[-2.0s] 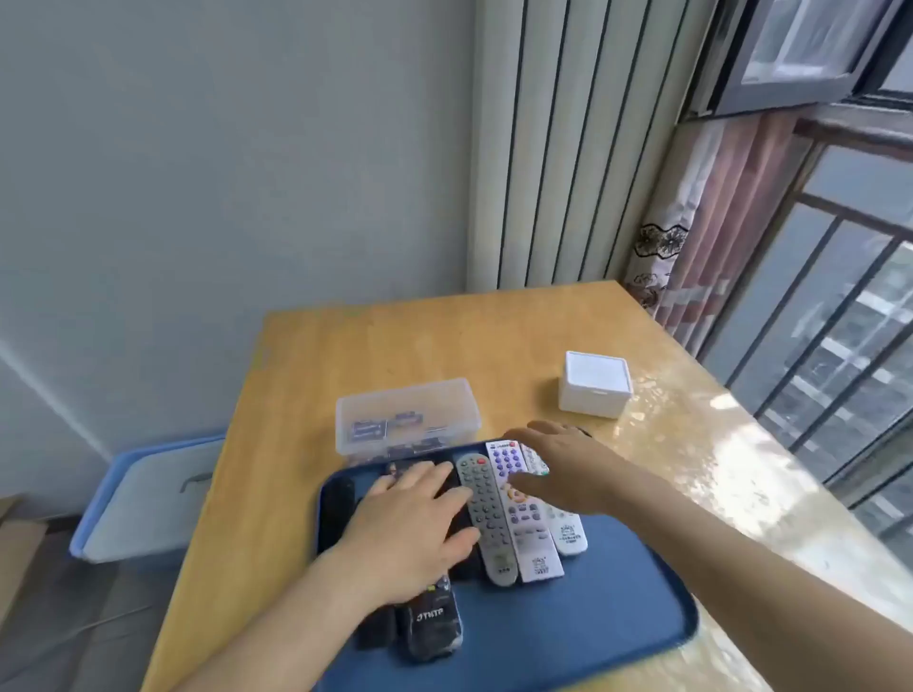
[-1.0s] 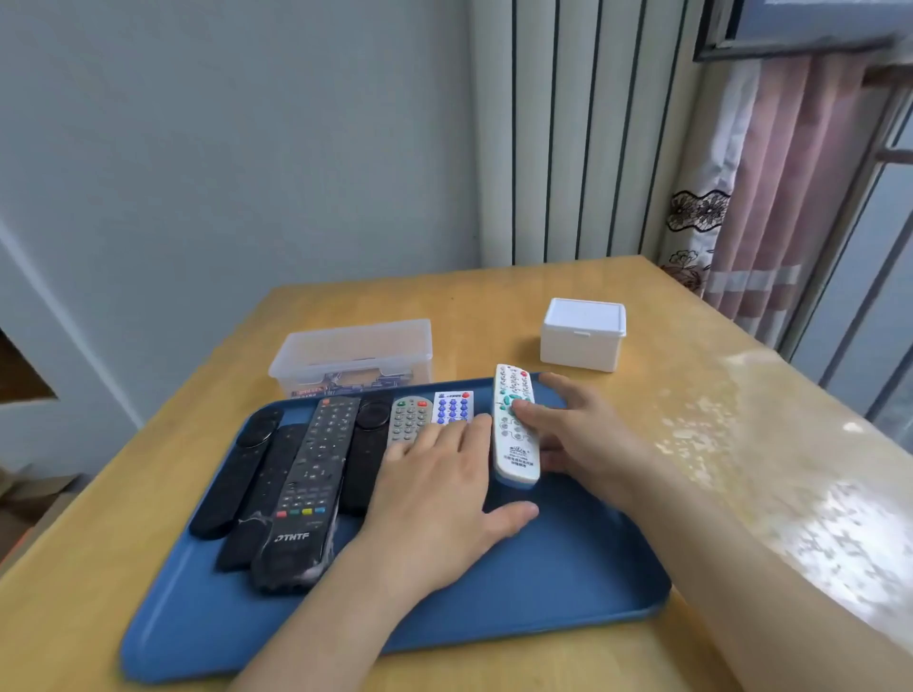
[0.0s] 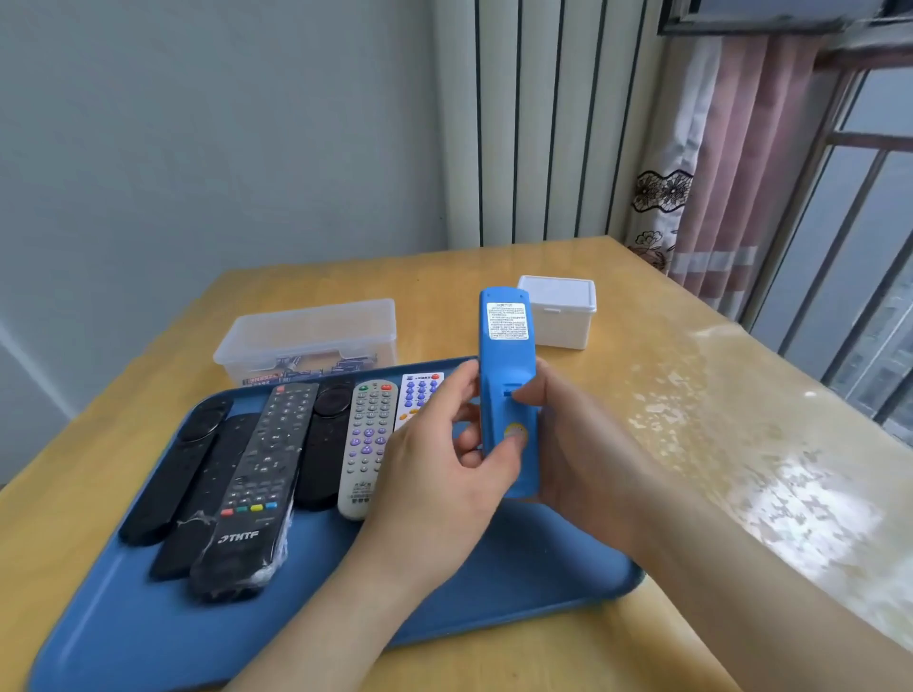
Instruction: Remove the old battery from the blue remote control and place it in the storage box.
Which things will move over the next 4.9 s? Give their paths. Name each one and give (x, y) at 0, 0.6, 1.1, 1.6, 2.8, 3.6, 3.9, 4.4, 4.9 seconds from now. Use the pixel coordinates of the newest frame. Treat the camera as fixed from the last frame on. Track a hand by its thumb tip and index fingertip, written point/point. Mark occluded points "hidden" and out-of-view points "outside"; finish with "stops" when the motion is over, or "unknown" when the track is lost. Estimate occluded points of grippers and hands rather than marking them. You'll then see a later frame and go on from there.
blue remote control with white face: (508, 388) (535, 383) (533, 380) (551, 364) (494, 402) (544, 449) (551, 447) (564, 449) (562, 385)
blue battery cover: (512, 432) (527, 440) (504, 433) (571, 541) (580, 548) stops
dark blue old battery: hidden hidden (535, 412) (554, 399) (514, 381) (537, 401) (546, 401) (563, 401) (545, 391)
dark blue old battery: hidden hidden (522, 407) (539, 396) (522, 391) (550, 402) (557, 402) (572, 403) (570, 389)
left hand: (525, 432)/(517, 359) (525, 444)/(494, 359) (526, 438)/(516, 418) (528, 510)/(559, 523) (522, 412)/(510, 379) (560, 444)/(573, 404) (567, 448)/(570, 394) (579, 450)/(569, 383) (557, 395)/(553, 336)
right hand: (506, 398)/(460, 385) (533, 414)/(485, 399) (527, 402)/(482, 381) (552, 375)/(510, 355) (523, 392)/(505, 385) (532, 370)/(498, 368) (541, 369)/(505, 366) (564, 373)/(532, 371) (553, 378)/(534, 356)

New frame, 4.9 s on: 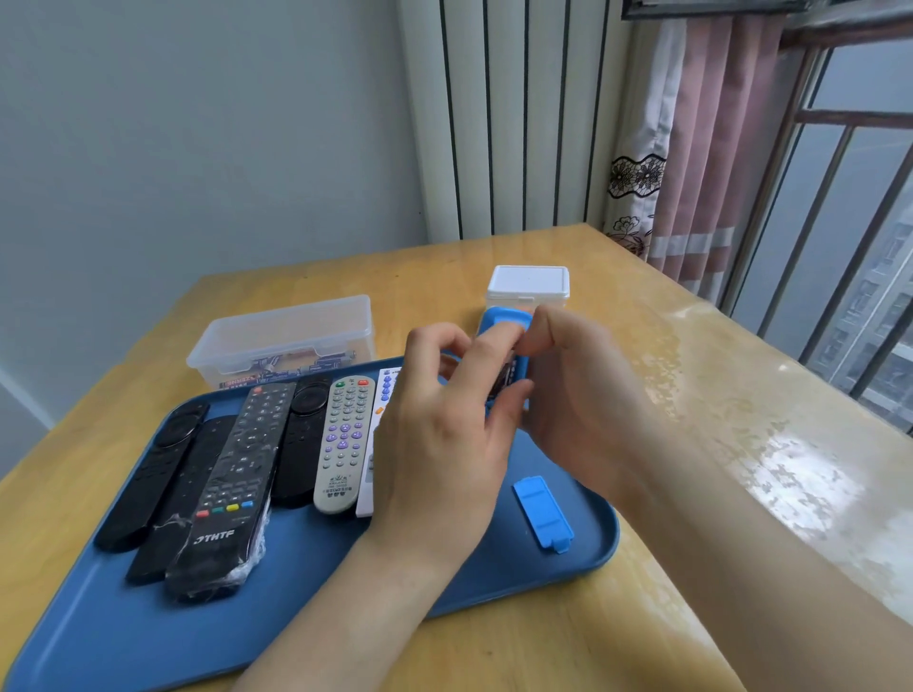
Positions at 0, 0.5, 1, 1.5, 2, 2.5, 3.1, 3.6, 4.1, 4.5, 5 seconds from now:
blue remote control with white face: (511, 364) (496, 370) (408, 349) (439, 347) (461, 347) (477, 348) (502, 346) (487, 412) (522, 443) stops
dark blue old battery: (506, 374) hidden hidden hidden hidden (424, 412) (488, 470) hidden hidden hidden hidden
dark blue old battery: (536, 372) (538, 363) (434, 393) (440, 415) (455, 419) (471, 393) (453, 446) hidden hidden hidden hidden
small white lidded storage box: (528, 290) (528, 290) (528, 290) (528, 290) (528, 290) (528, 290) (528, 290) (528, 290) (528, 290) (522, 290) (650, 334)
left hand: (519, 378)/(511, 319) (383, 353)/(430, 339) (388, 337)/(426, 378) (419, 356)/(457, 353) (440, 374)/(469, 357) (469, 400)/(466, 356) (473, 436)/(497, 439) (543, 449)/(548, 506) (504, 392)/(519, 394) (514, 374)/(518, 391) (609, 329)/(589, 299)
right hand: (514, 361)/(497, 341) (536, 347)/(539, 318) (430, 393)/(405, 398) (431, 387)/(407, 376) (450, 399)/(425, 382) (471, 404)/(432, 379) (510, 371)/(491, 359) (512, 412)/(548, 425) (541, 340)/(561, 278) (506, 327)/(525, 275) (605, 366)/(612, 298)

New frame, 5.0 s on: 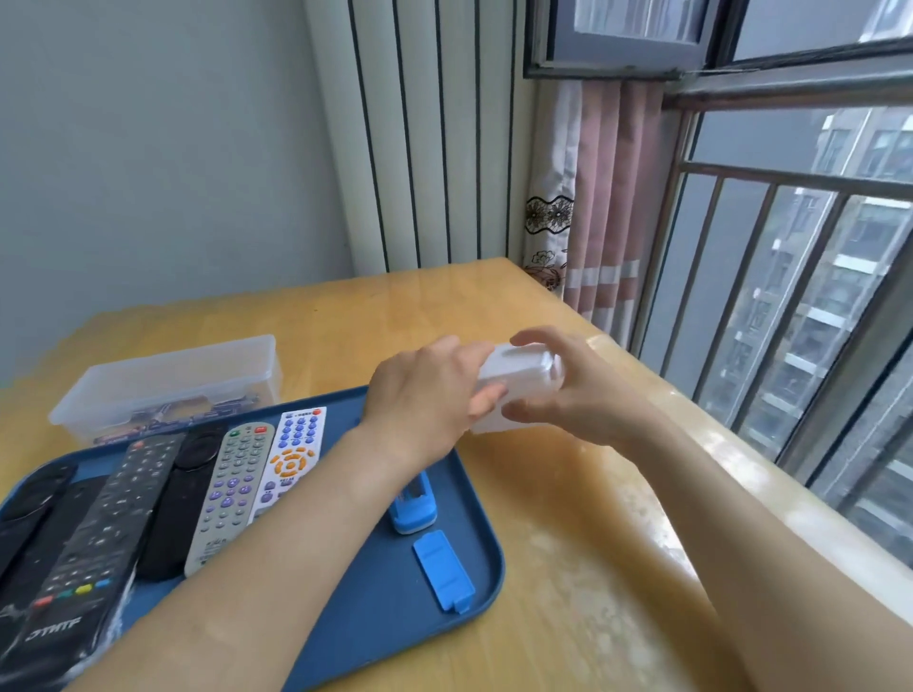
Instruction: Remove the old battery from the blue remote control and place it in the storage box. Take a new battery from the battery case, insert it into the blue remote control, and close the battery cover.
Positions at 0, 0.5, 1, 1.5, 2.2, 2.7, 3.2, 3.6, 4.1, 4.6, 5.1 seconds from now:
blue remote control with white face: (414, 502) (414, 502) (414, 502) (414, 502) (414, 502) (388, 464) (386, 477) stops
small white lidded storage box: (514, 385) (526, 399) (517, 409) (515, 421) (528, 381) stops
clear plastic battery case: (171, 390) (171, 390) (171, 390) (171, 390) (171, 390) (171, 390) (171, 390) (188, 386) (186, 385) (174, 378) (210, 393)
left hand: (503, 371)/(487, 341) (491, 348)/(463, 366) (478, 343)/(485, 343) (559, 373)/(568, 375) (407, 510)/(403, 475) (343, 519)/(320, 533) (197, 400)/(199, 365) (124, 412)/(148, 400) (139, 407)/(143, 398) (119, 326)/(151, 304) (144, 354)/(159, 369)
right hand: (503, 405)/(508, 340) (523, 441)/(532, 313) (533, 457)/(528, 339) (532, 457)/(525, 368) (504, 364)/(513, 324) (378, 500)/(416, 466) (288, 401)/(286, 376) (244, 403)/(228, 347) (225, 375)/(240, 371) (244, 370)/(287, 313) (257, 369)/(269, 330)

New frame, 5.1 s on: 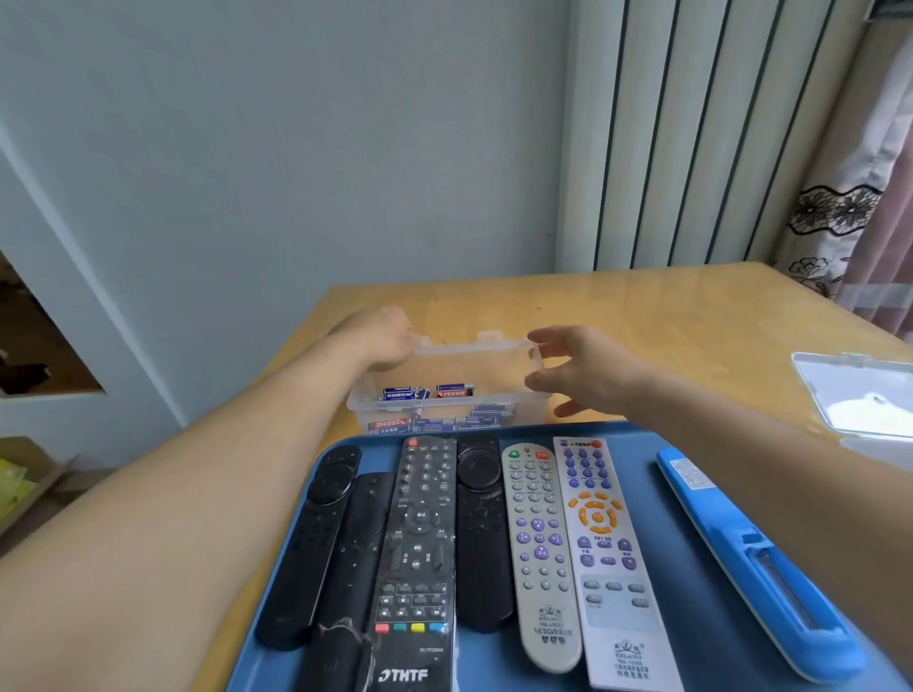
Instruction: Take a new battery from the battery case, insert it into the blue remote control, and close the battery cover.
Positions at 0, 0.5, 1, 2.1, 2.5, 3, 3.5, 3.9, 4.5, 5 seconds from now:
blue remote control with white face: (753, 556) (753, 556) hidden (758, 554) (762, 425) (790, 493) (795, 496) (776, 479) (749, 470) (744, 475)
clear plastic battery case: (448, 387) (445, 365) stops
red and black new battery: hidden hidden hidden (751, 519) (708, 519) (731, 541) (756, 565) (745, 534) (854, 595) (860, 595)
red and black new battery: hidden hidden hidden hidden hidden hidden (677, 576) (649, 556) (775, 626) (768, 628)
left hand: (401, 341)/(406, 356) (396, 390)/(410, 396) (401, 431)/(395, 412) (747, 513)/(742, 579) (705, 523)/(732, 487) (815, 557)/(764, 531) (779, 575)/(789, 540) (738, 555)/(755, 536) (895, 618)/(896, 518) outside
right hand: (525, 378)/(528, 332) (451, 379)/(439, 376) (440, 386)/(439, 376) (729, 590)/(807, 559) (749, 496)/(757, 478) (748, 522)/(726, 527) (746, 518)/(727, 509) (760, 492)/(721, 499) (811, 464)/(710, 485) (814, 476)/(697, 449)

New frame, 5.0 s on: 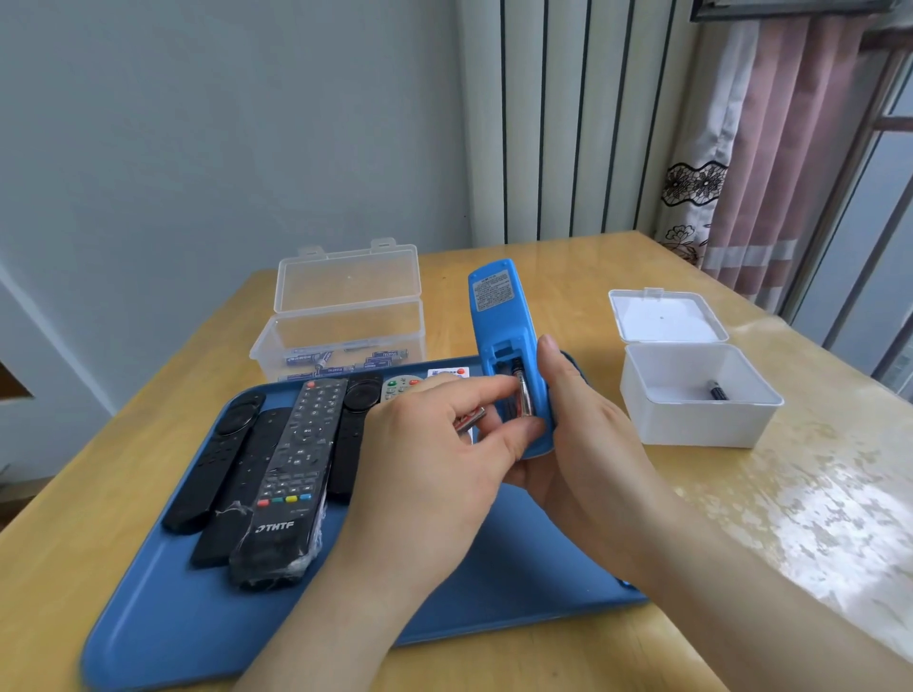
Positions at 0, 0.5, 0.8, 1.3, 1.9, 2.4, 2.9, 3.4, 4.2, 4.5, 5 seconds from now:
blue remote control with white face: (509, 354) (479, 365) (468, 373) (480, 375) (504, 348) (507, 345) (491, 346) (491, 346) (479, 361) (470, 367) (538, 327)
red and black new battery: (521, 392) (490, 411) (474, 403) (490, 405) (512, 379) (520, 388) (513, 392) (511, 393) (502, 393) (489, 408) (559, 368)
red and black new battery: (469, 419) (421, 404) (399, 388) (428, 404) (446, 393) (479, 394) (475, 371) (495, 383) (492, 418) (477, 414) (546, 372)
left hand: (559, 416)/(548, 364) (502, 419)/(496, 404) (464, 371)/(481, 360) (481, 418)/(479, 376) (473, 388)/(489, 362) (481, 405)/(511, 362) (502, 379)/(477, 359) (491, 379)/(479, 353) (478, 378)/(507, 376) (468, 390)/(494, 378) (545, 413)/(506, 377)
right hand: (535, 341)/(481, 341) (496, 356)/(440, 387) (467, 408)/(429, 405) (480, 433)/(442, 392) (487, 406)/(477, 351) (501, 366)/(481, 336) (513, 355)/(468, 337) (510, 355)/(461, 331) (477, 391)/(465, 357) (488, 442)/(437, 364) (540, 381)/(513, 325)

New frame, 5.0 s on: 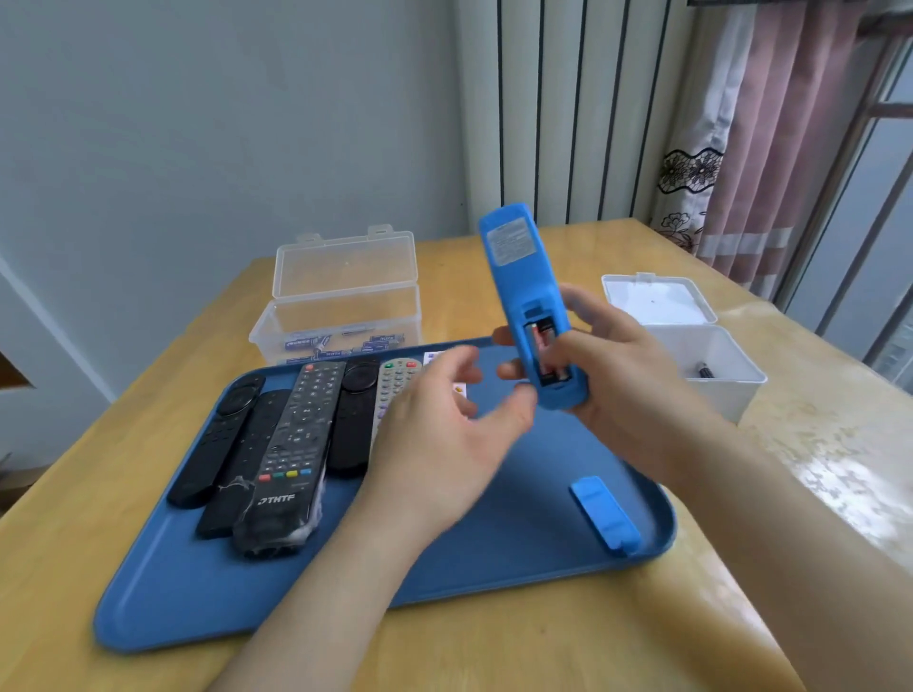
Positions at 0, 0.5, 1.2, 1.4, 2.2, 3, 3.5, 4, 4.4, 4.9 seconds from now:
blue remote control with white face: (532, 307) (543, 328) (490, 367) (499, 357) (541, 304) (505, 334) (501, 338) (495, 338) (489, 338) (494, 348)
blue battery cover: (606, 515) (607, 494) (456, 369) (460, 366) (465, 360) (471, 396) (481, 400) (483, 373) (490, 394) (501, 399)
red and black new battery: (552, 347) (555, 357) (514, 401) (515, 382) (549, 342) (521, 383) (516, 395) (513, 409) hidden hidden
red and black new battery: (539, 351) (543, 360) (501, 404) (502, 383) (534, 342) (505, 369) hidden hidden hidden hidden
left hand: (538, 388)/(501, 356) (631, 505)/(634, 437) (462, 348)/(456, 339) (458, 346)/(454, 321) (458, 371)/(464, 339) (482, 389)/(518, 336) (500, 397)/(518, 359) (480, 352)/(463, 329) (492, 366)/(490, 339) (490, 364)/(487, 333)
right hand: (534, 359)/(508, 305) (552, 385)/(523, 320) (476, 402)/(448, 373) (475, 398)/(463, 356) (506, 360)/(509, 305) (517, 344)/(477, 329) (508, 374)/(465, 354) (502, 372)/(460, 335) (505, 354)/(461, 335) (498, 345)/(455, 344)

